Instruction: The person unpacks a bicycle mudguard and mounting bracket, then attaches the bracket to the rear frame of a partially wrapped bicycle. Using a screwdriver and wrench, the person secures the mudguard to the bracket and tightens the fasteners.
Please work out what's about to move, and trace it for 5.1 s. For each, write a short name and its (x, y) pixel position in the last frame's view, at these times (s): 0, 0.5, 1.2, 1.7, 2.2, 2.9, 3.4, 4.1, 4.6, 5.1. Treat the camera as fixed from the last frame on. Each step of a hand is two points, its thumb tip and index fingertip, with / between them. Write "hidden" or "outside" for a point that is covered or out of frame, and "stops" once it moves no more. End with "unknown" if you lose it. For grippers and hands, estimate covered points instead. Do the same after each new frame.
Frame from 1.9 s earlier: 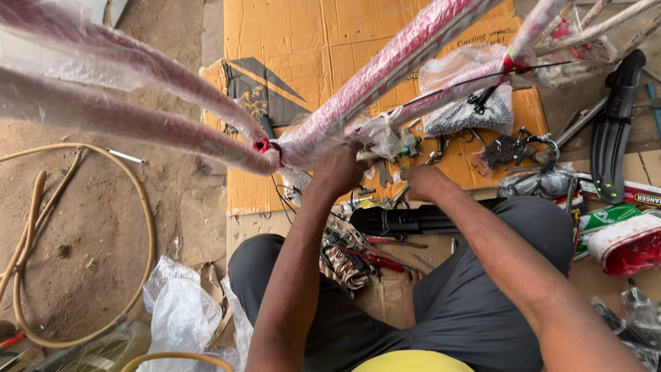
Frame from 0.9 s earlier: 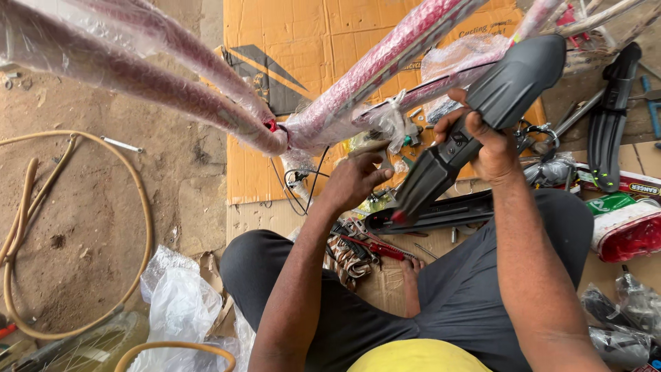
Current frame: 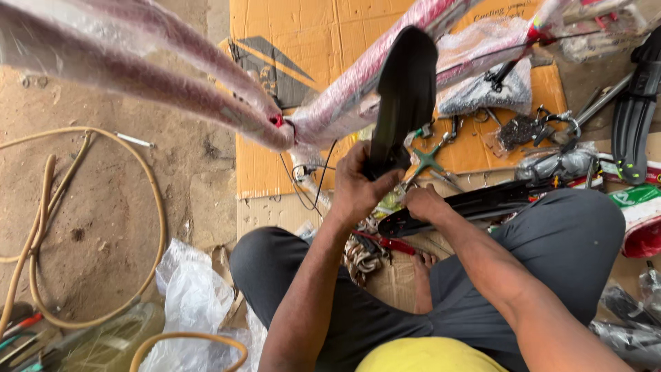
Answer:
black plastic mudguard: (400, 114) (376, 121) (275, 219) (260, 217) (269, 215) (278, 210) (289, 209) (302, 200) (290, 208) (292, 211)
black plastic mudguard: (475, 203) (498, 176) (507, 167) stops
red-handled screwdriver: (393, 244) (393, 244) (367, 237) (381, 242) (350, 267) (364, 275) (385, 266) (401, 258) (401, 261) (394, 264)
left hand: (403, 171)/(388, 157) (383, 169)/(377, 160) (297, 220)/(285, 211) (291, 217)/(284, 215) (301, 216)/(291, 215) (304, 220)/(298, 217) (316, 219)/(307, 212) (341, 216)/(325, 210) (335, 217)/(321, 219) (335, 217)/(320, 215)
right hand: (413, 208)/(403, 202) (436, 180)/(438, 177) (382, 236)/(384, 227) (419, 255)/(412, 221) (404, 265)/(393, 247) (407, 284)/(388, 235) (426, 271)/(403, 250) (422, 269)/(410, 236) (434, 280)/(420, 242) (433, 285)/(420, 250)

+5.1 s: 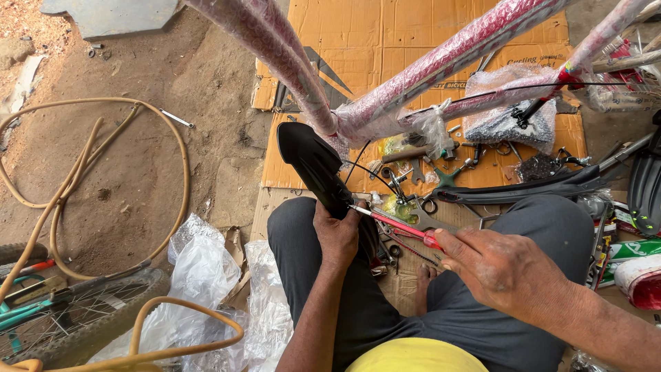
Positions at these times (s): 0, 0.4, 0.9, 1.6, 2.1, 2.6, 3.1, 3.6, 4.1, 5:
black plastic mudguard: (326, 186) (327, 187) (330, 186) (340, 178) (356, 179) (381, 177) (381, 172) (416, 155) (467, 199) (457, 204)
red-handled screwdriver: (418, 234) (428, 234) (433, 233) (433, 233) (436, 240) (448, 262) (471, 198) (427, 251) stops
left hand: (362, 202)/(348, 198) (361, 202)/(351, 200) (364, 203)/(353, 198) (368, 201)/(359, 193) (376, 200)/(365, 187) (384, 204)/(380, 187) (389, 196)/(381, 197) (414, 183)/(409, 177) (369, 184)/(368, 174) (372, 197)/(370, 194)
right hand: (447, 266)/(440, 234) (454, 262)/(449, 241) (454, 262)/(454, 229) (459, 262)/(457, 230) (477, 269)/(443, 247) (477, 270)/(453, 252) (482, 221)/(478, 198) (421, 206)/(411, 188) (469, 200)/(455, 196) (394, 175)/(392, 175)

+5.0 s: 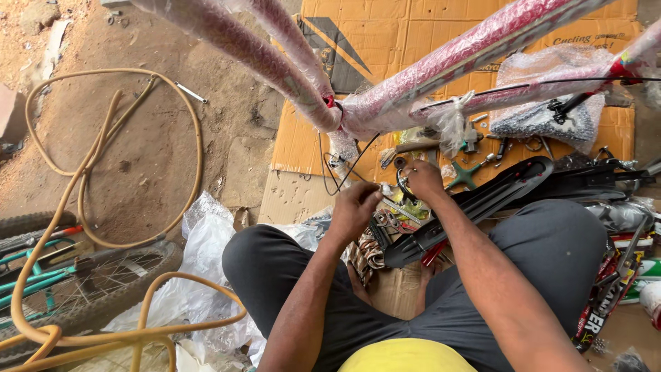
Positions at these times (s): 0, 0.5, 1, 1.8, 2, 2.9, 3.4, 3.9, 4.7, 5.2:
black brake caliper: (404, 181) (389, 169) (316, 196) (319, 192) (312, 179) (308, 184) (307, 183) (318, 191) (221, 176) (217, 178)
small silver nut: hidden hidden hidden hidden (347, 202) (344, 200) (351, 197) (326, 187) (282, 169) (289, 163)
left hand: (378, 195)/(376, 191) (348, 175)/(390, 187) (334, 181)/(367, 176) (319, 173)/(326, 163) (317, 171)/(324, 160) (318, 171)/(315, 155) (316, 169)/(311, 154) (322, 175)/(305, 165) (252, 154)/(263, 145) (253, 158)/(258, 139)
right hand: (405, 167)/(403, 166) (388, 202)/(376, 191) (348, 245)/(338, 248) (356, 213)/(364, 207) (354, 208)/(351, 197) (353, 202)/(348, 196) (359, 188)/(353, 195) (340, 202)/(339, 196) (279, 168)/(279, 162) (288, 158)/(293, 160)

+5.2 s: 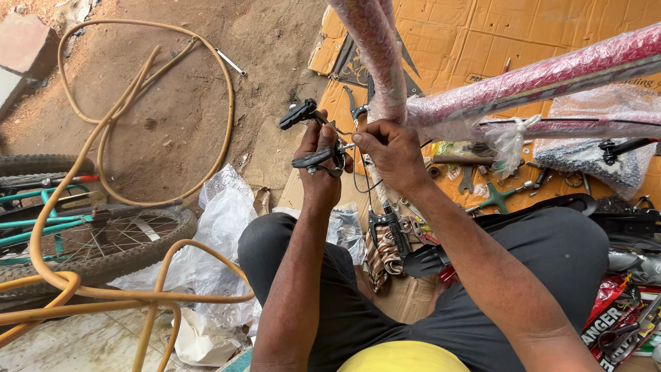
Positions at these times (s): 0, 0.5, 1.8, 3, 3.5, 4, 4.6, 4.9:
black plastic mudguard: (496, 227) (496, 227) (496, 227) (496, 227) (496, 227) (496, 227) (496, 227) (482, 238)
black plastic mudguard: (625, 221) (625, 221) (625, 221) (625, 221) (575, 213) (492, 204) (438, 200) (407, 214)
black brake caliper: (316, 139) (316, 135) (340, 133) (312, 134) (303, 106) (321, 108) (317, 108) (320, 103)
small silver nut: (354, 144) (451, 147) (395, 138) hidden hidden hidden hidden hidden
left hand: (324, 130)/(328, 113) (326, 124)/(325, 103) (347, 119)/(356, 126) (324, 120)/(325, 118) (310, 112)/(317, 106) (322, 125)/(323, 117) stops
right hand: (357, 138)/(357, 142) (457, 137)/(450, 139) (408, 142)/(401, 134) (445, 208)/(445, 205) (477, 216)/(474, 214) (482, 168)/(470, 157) (440, 203)/(446, 195) (451, 243)/(457, 224)

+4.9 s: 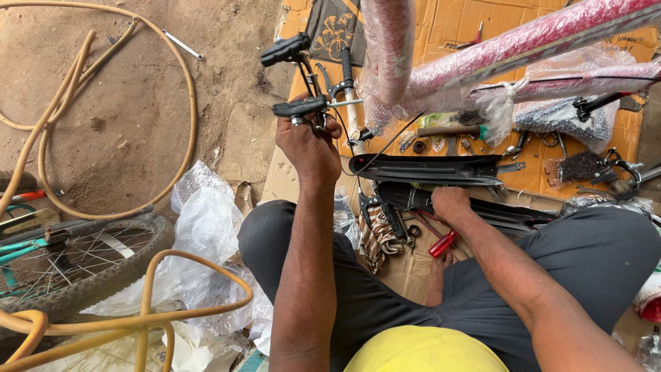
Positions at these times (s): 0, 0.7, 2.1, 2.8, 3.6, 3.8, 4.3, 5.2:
black plastic mudguard: (470, 210) hidden hidden hidden (241, 30) (265, 46) (305, 4) outside
black brake caliper: (303, 83) (330, 80) (323, 95) (288, 105) (215, 153) (229, 137) (254, 63) (251, 49)
left hand: (304, 108)/(307, 99) (309, 102)/(313, 110) (325, 124)/(340, 121) (281, 128)/(301, 124) (272, 136)/(261, 122) (251, 122)/(256, 109) (279, 64)/(283, 53) (275, 62)/(286, 48)
right hand: (438, 218)/(441, 199) (426, 166)/(437, 128) (393, 159)/(407, 129) (420, 150)/(418, 142) (243, 141)/(275, 138) (346, 153)/(355, 159) (431, 27)/(430, 24) outside

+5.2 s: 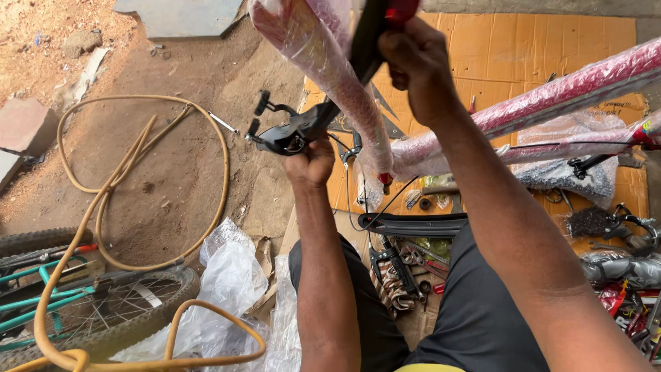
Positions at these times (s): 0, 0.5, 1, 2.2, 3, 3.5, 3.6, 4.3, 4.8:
black plastic mudguard: (351, 83) (415, 128) (415, 124) (416, 130) (415, 119) (415, 119) (431, 116) (429, 117) (442, 115)
black brake caliper: (274, 124) (320, 137) (313, 139) (324, 147) (330, 134) (351, 130) (363, 123) (343, 141) (344, 134)
left hand: (293, 133)/(303, 122) (327, 150)/(340, 138) (349, 172)/(343, 156) (359, 155)/(347, 147) (354, 150)/(338, 143) (366, 147)/(353, 145) (370, 147)/(360, 146) (381, 168)/(386, 167) (351, 167)/(367, 170)
right hand: (397, 44)/(388, 48) (485, 103)/(478, 120) (460, 119)/(469, 127) (416, 170)/(420, 165) (365, 182)/(371, 151) (385, 187)/(383, 179) (389, 191)/(389, 185) (331, 170)/(346, 148) (322, 178)/(343, 172)

